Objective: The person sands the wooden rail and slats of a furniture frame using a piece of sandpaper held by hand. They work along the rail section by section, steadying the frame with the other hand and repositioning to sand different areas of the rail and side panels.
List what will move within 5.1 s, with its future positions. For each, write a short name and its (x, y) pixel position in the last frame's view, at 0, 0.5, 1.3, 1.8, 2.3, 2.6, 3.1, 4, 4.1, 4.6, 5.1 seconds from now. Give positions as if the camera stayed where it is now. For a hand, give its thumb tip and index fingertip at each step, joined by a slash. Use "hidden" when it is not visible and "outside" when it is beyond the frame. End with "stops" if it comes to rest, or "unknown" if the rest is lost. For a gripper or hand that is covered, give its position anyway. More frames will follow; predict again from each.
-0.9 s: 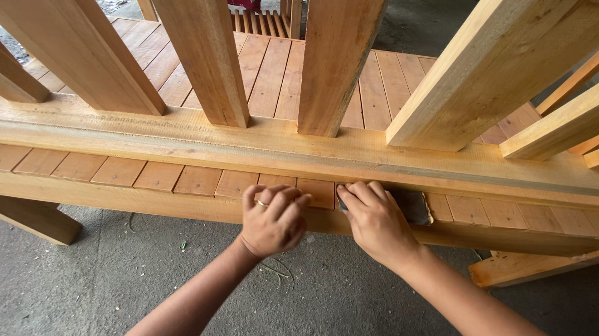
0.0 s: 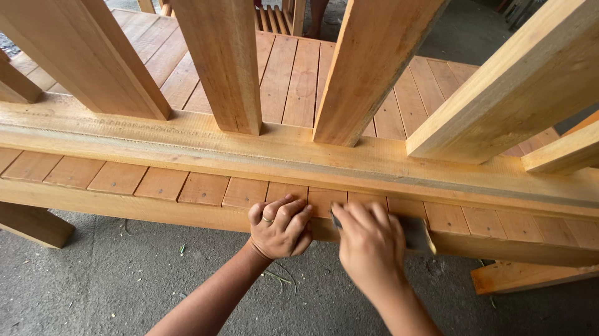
dark folded sandpaper: (404, 231) (393, 223) (386, 232) (370, 214) (383, 235) (381, 229) (376, 218) (383, 223) (379, 214) (396, 237) (432, 235)
left hand: (307, 224)/(310, 204) (308, 227)/(312, 205) (302, 227)/(295, 223) (300, 230)/(296, 226) (301, 229)/(296, 227) (302, 230)/(296, 228) (301, 229)/(296, 227) (296, 234)/(293, 230) (298, 242)/(294, 236) (315, 246)/(312, 242) (311, 239)/(315, 223)
right hand: (342, 223)/(335, 206) (336, 223)/(330, 202) (324, 223)/(316, 203) (315, 213)/(310, 200) (322, 216)/(315, 204) (324, 214)/(314, 200) (327, 212)/(316, 198) (327, 221)/(319, 205) (326, 216)/(320, 204) (339, 227)/(330, 207) (370, 212)/(370, 208)

